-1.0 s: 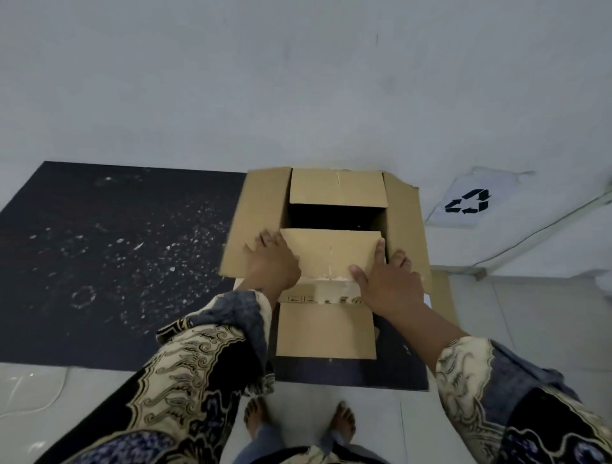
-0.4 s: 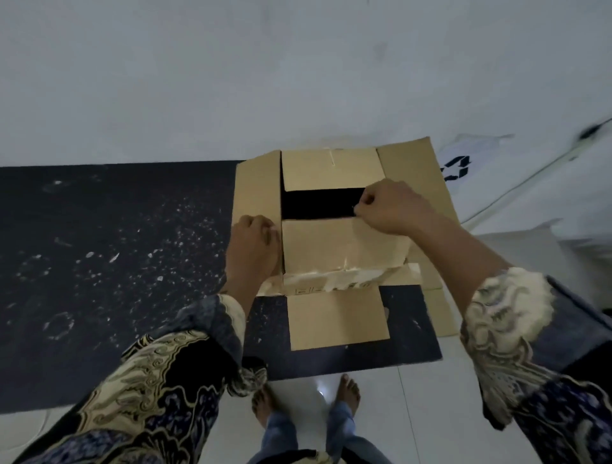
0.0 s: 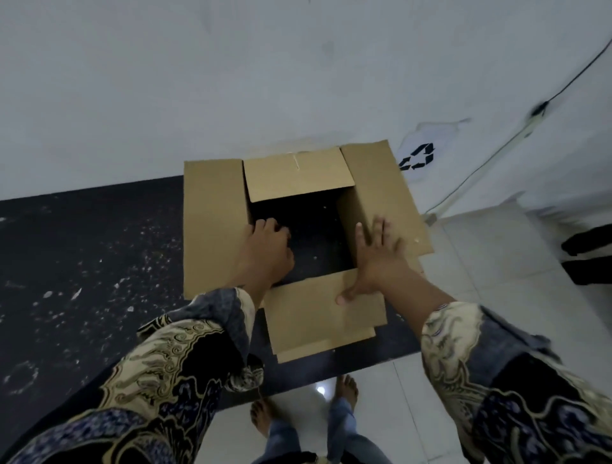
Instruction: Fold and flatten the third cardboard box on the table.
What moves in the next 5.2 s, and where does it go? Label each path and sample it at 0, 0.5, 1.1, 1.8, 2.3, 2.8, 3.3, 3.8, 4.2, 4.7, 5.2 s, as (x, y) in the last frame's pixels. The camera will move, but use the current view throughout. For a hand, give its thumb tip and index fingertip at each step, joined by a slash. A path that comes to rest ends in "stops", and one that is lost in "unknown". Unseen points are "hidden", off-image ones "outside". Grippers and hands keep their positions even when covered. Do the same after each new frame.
brown cardboard box: (304, 244) (304, 233) (310, 229) (320, 239) (336, 264) (303, 269) (284, 262) (283, 258) (310, 270) (416, 263) (469, 251)
left hand: (287, 246)/(284, 232) (276, 189)/(261, 150) (369, 241)/(358, 231) (329, 213)/(333, 238) (252, 247)/(269, 258) (246, 286)/(244, 290) (245, 266)/(233, 253) (243, 253)/(200, 249) (232, 263)/(222, 262) (343, 259)/(330, 258) (413, 239)/(401, 240)
right hand: (339, 303)/(363, 220) (335, 296)/(356, 229) (378, 261)/(382, 242) (370, 256)/(366, 241) (406, 251)/(407, 208) (347, 256)/(341, 238) (310, 246)/(318, 222) (312, 239)/(336, 220) (358, 231)/(371, 218) (458, 214)/(459, 195) (506, 214)/(506, 200)

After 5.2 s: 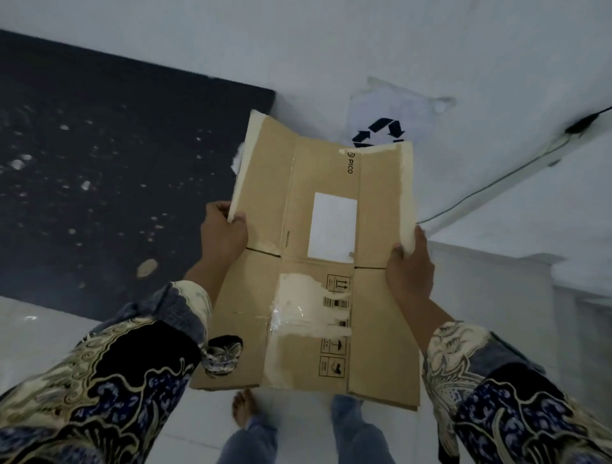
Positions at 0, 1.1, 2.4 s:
brown cardboard box: (317, 263) (333, 278) (330, 277)
left hand: (239, 211)/(230, 206) (299, 258)/(294, 256) (319, 273)/(313, 258)
right hand: (405, 244)/(423, 227) (368, 274)/(378, 269) (335, 279)/(347, 264)

